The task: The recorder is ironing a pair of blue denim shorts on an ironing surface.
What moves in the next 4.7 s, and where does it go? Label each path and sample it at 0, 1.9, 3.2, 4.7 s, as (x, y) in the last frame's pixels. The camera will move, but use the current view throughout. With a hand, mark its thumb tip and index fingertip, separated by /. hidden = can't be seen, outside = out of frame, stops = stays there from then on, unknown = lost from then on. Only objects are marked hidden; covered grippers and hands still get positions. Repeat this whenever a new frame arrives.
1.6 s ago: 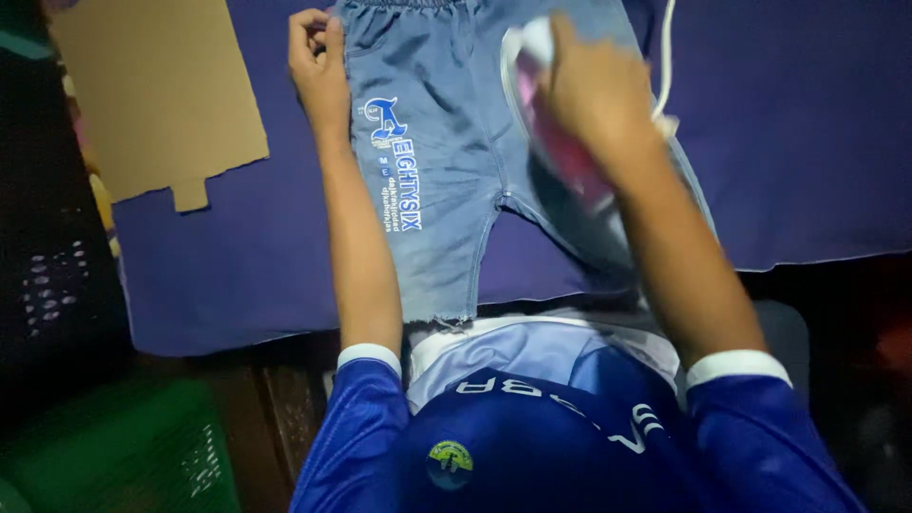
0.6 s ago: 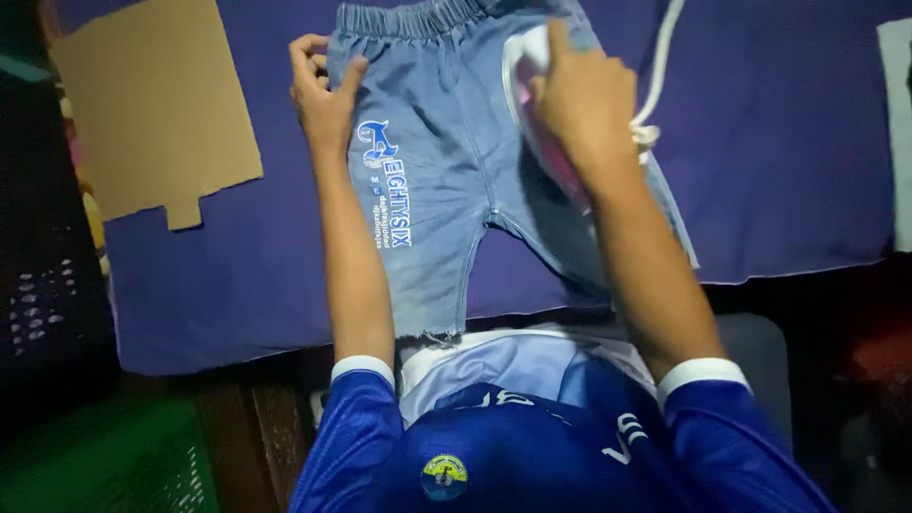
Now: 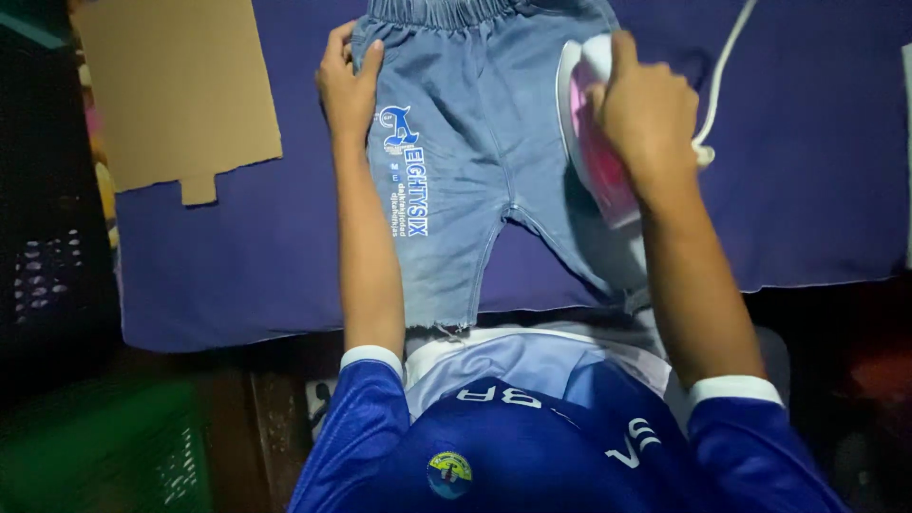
blue denim shorts: (502, 157) hidden (520, 141) (532, 184)
pink and white clothes iron: (606, 135) (617, 106) (640, 21) hidden
right hand: (584, 93)/(609, 42) (600, 74)/(634, 12) outside unknown

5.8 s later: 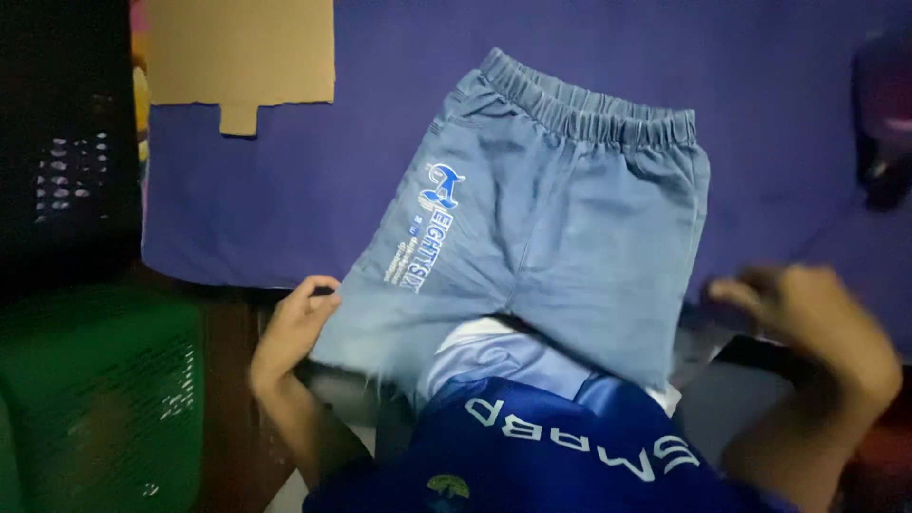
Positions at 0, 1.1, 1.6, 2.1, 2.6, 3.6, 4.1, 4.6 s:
blue denim shorts: (539, 228) (624, 238) (612, 161) (611, 178) (612, 178) (613, 194) stops
left hand: (342, 302)/(347, 292) (358, 84)/(363, 65) (466, 22)/outside (437, 29)/(425, 36) (450, 30)/(434, 9) (645, 159)/(655, 87) (646, 180)/(648, 93) (644, 168)/(641, 88)
right hand: (711, 295)/(729, 286) (885, 213)/outside (743, 169)/(799, 145) (748, 196)/(787, 200) (796, 133)/(806, 154) (655, 138)/(690, 80) (667, 162)/(691, 111) (683, 217)/(696, 198)

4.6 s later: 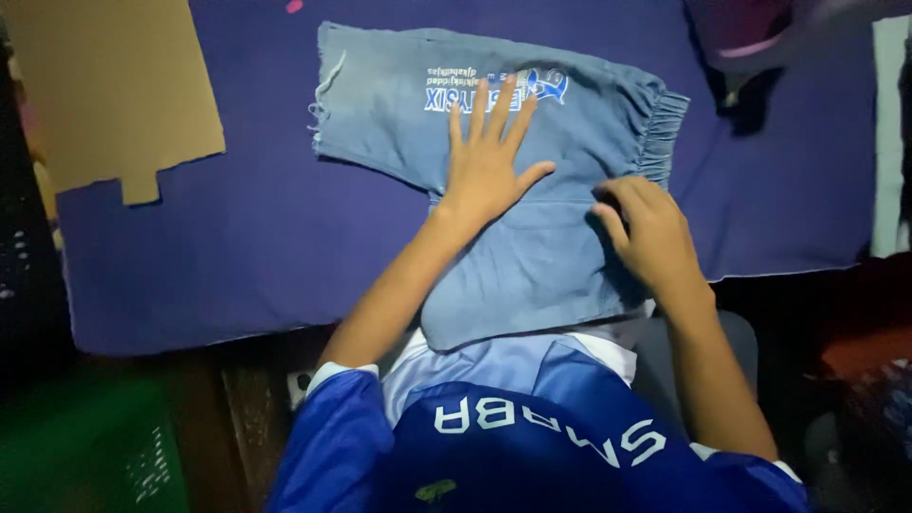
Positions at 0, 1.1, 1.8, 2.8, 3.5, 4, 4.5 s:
blue denim shorts: (534, 200) (550, 177) (543, 197) (532, 216) (482, 210) stops
pink and white clothes iron: (752, 31) (752, 31) (537, 77) (574, 164) (515, 181) (462, 157) (388, 137)
left hand: (552, 168)/(530, 95) (372, 45)/(347, 2) (305, 65)/(304, 40) (364, 54)/(348, 52) (313, 99)/(303, 105) (247, 64)/(253, 73) (168, 72)/(188, 68)
right hand: (593, 210)/(602, 190) (794, 105)/outside (568, 99)/(547, 21) (578, 179)/(541, 141) (502, 178)/(496, 152) (431, 159)/(430, 114) (346, 123)/(347, 100)

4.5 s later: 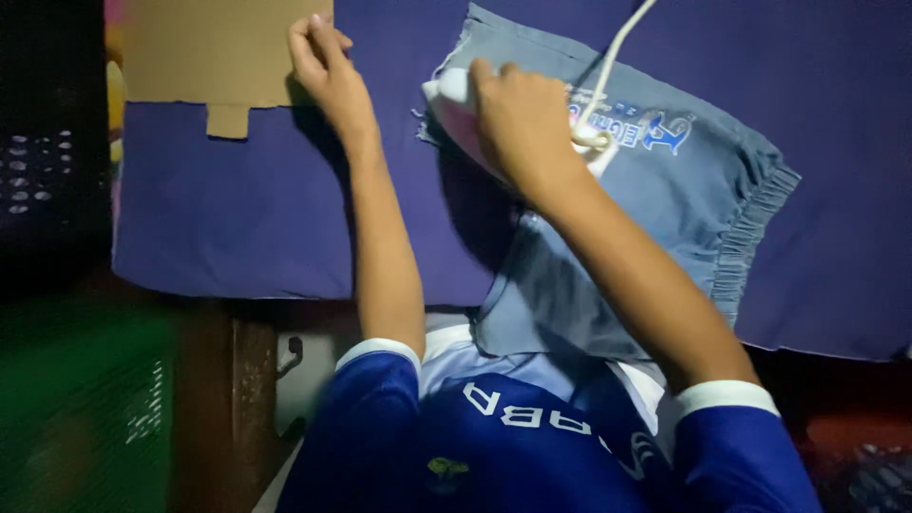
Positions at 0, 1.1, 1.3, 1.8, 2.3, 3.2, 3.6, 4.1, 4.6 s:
blue denim shorts: (620, 207) (620, 207) (620, 207) (620, 207) (620, 207) (579, 214) (612, 230) (636, 241) (634, 241)
pink and white clothes iron: (506, 128) (555, 174) (538, 155) (521, 120) (519, 111) (664, 230) (660, 244) (678, 223) (669, 210)
left hand: (315, 21)/(330, 22) (389, 29)/(387, 23) (397, 33)/(392, 25) (381, 32)/(382, 17) (389, 33)/(389, 17) (501, 90)/(500, 34) (507, 87)/(506, 36) stops
right hand: (477, 106)/(486, 83) (555, 137)/(569, 119) (534, 112)/(547, 100) (497, 59)/(525, 52) (506, 46)/(523, 45) (664, 204)/(692, 184) (652, 232)/(678, 210) (687, 195)/(717, 176) (664, 193)/(702, 158)

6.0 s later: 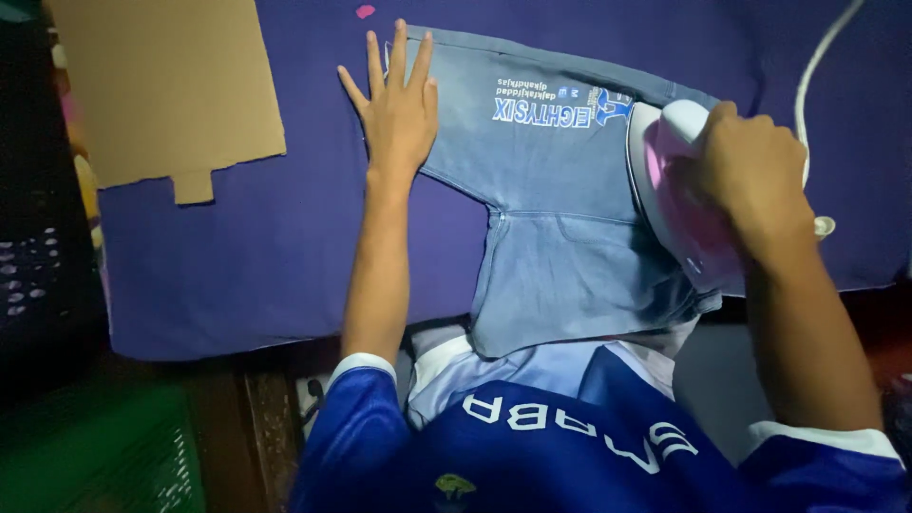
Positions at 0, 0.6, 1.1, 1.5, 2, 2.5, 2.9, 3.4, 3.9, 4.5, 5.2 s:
blue denim shorts: (570, 202) (566, 204) (562, 202) (563, 197) (558, 195) (564, 192) (559, 187) (562, 192) (562, 195) (554, 188) (536, 186)
pink and white clothes iron: (691, 188) (720, 198) (696, 192) (673, 187) (687, 210) (670, 194) (656, 168) (661, 174) (657, 181) (632, 161) (614, 154)
left hand: (430, 80)/(428, 34) (426, 83)/(419, 35) (424, 78)/(409, 28) (506, 102)/(490, 47) (503, 103)/(490, 49) (502, 104)/(492, 51) (516, 134)/(528, 109) (515, 130)/(524, 106) (508, 129)/(515, 97) (438, 85)/(425, 38) (362, 65)/(352, 69)
right hand: (678, 162)/(726, 132) (760, 157)/(785, 142) unknown

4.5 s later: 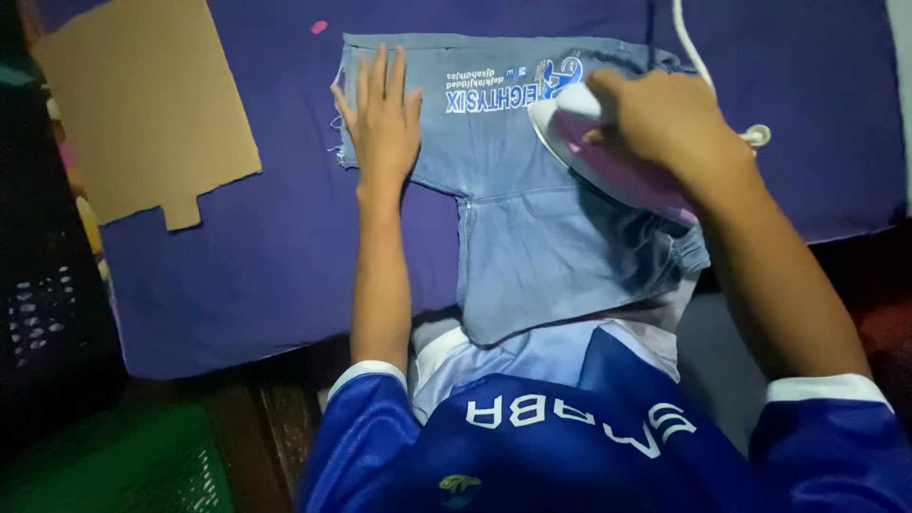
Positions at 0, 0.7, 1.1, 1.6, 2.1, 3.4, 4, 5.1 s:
blue denim shorts: (539, 185) (517, 186) (510, 192) (521, 190) (521, 190) (524, 192) (520, 193) (530, 197)
pink and white clothes iron: (616, 150) (596, 144) (552, 152) (413, 118) (516, 156) (565, 141) (566, 147) (489, 162)
left hand: (417, 94)/(398, 50) (339, 83)/(330, 89) (342, 85)/(330, 86) (258, 73)/(258, 61) (371, 78)/(335, 46) (358, 89)/(334, 101) (341, 79)/(328, 100) (318, 82)/(317, 101)
right hand: (588, 132)/(601, 85) (585, 157)/(556, 110) (549, 127)/(526, 96) (400, 106)/(392, 78) (502, 155)/(477, 118) (547, 153)/(526, 112) (543, 147)/(547, 107) (450, 157)/(453, 132)

